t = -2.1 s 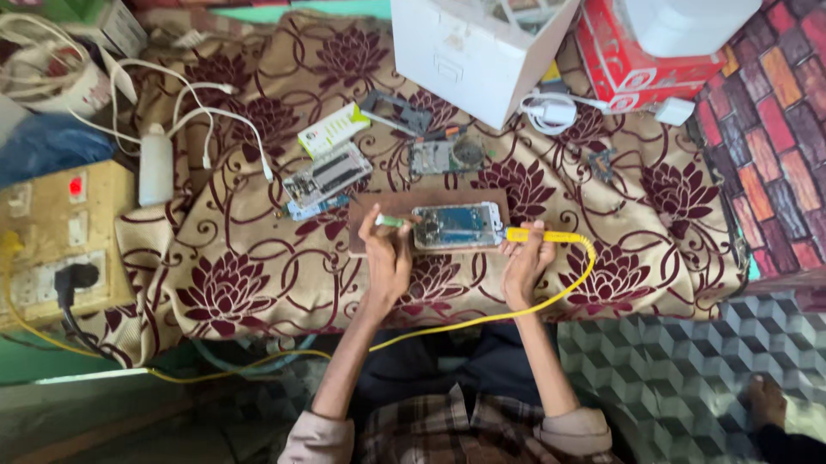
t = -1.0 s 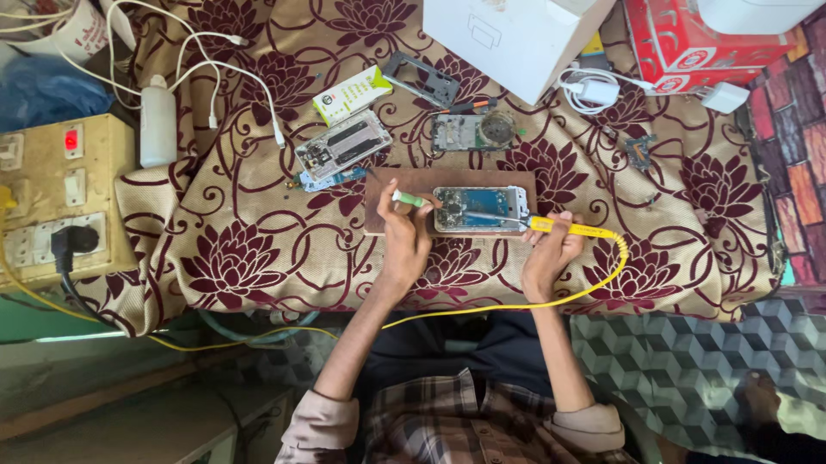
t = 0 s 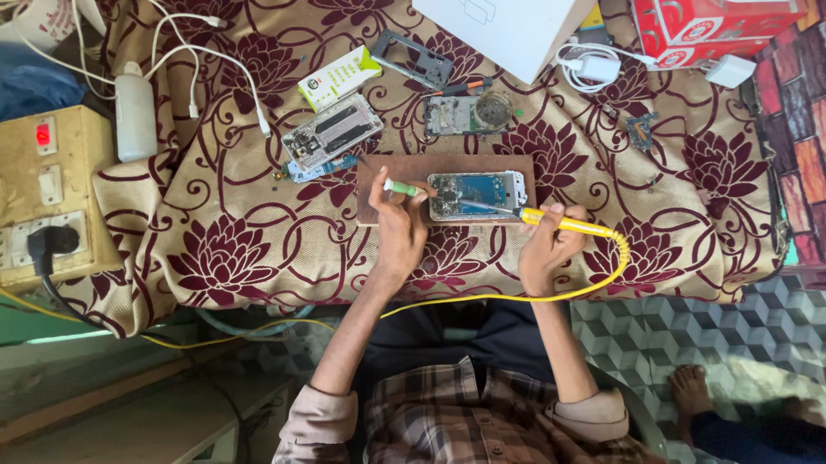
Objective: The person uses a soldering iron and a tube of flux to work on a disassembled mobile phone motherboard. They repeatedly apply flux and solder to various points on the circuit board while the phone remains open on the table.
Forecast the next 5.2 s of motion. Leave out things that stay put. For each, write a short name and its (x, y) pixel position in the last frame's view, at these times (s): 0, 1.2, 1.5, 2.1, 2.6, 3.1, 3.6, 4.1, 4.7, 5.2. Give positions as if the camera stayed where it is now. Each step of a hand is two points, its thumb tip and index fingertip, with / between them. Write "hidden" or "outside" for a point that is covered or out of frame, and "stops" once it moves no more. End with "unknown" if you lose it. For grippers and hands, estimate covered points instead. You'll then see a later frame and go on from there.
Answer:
yellow soldering iron: (542, 219) (532, 194) (549, 209) (553, 214) (549, 217) (546, 195) (519, 184) (531, 190) (554, 225) (540, 224)
right hand: (554, 203)/(548, 214) (510, 182)/(520, 196) (564, 190)/(542, 207) (567, 202)/(557, 211) (561, 203)/(555, 215) (554, 178)/(555, 197) (517, 169)/(532, 192) (542, 171)/(545, 195) (568, 215)/(557, 223) (550, 210)/(552, 227)

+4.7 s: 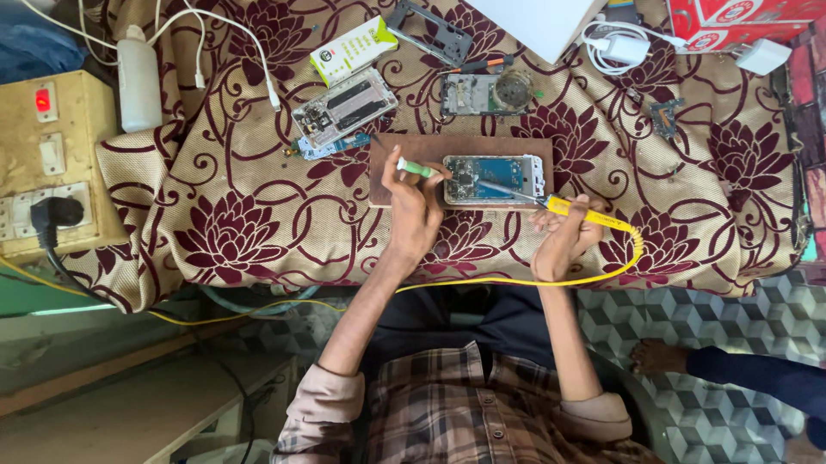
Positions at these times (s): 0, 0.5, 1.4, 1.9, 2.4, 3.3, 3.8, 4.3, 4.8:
yellow soldering iron: (565, 209) (553, 208) (563, 217) (561, 219) (548, 219) (552, 227) (563, 216) (566, 207) (557, 212)
right hand: (581, 199)/(569, 207) (564, 193)/(565, 211) (579, 207)/(568, 218) (576, 208)/(566, 222) (546, 197)/(555, 231) (554, 210)/(547, 229) (576, 206)/(553, 211) (581, 193)/(560, 201) (567, 201)/(553, 205)

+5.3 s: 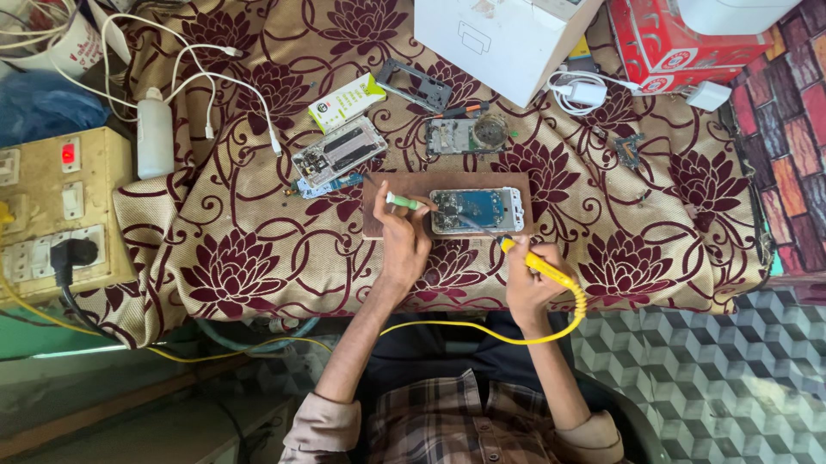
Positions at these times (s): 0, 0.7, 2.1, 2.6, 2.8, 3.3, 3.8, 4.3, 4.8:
yellow soldering iron: (524, 255) (512, 269) (535, 262) (530, 262) (524, 264) (525, 264) (520, 269) (535, 257) (537, 247)
right hand: (519, 238)/(525, 256) (511, 250)/(518, 275) (547, 252)/(544, 264) (541, 256)/(532, 260) (535, 255)/(526, 261) (534, 256)/(527, 262) (520, 253)/(527, 279) (544, 249)/(537, 261) (541, 237)/(539, 250)

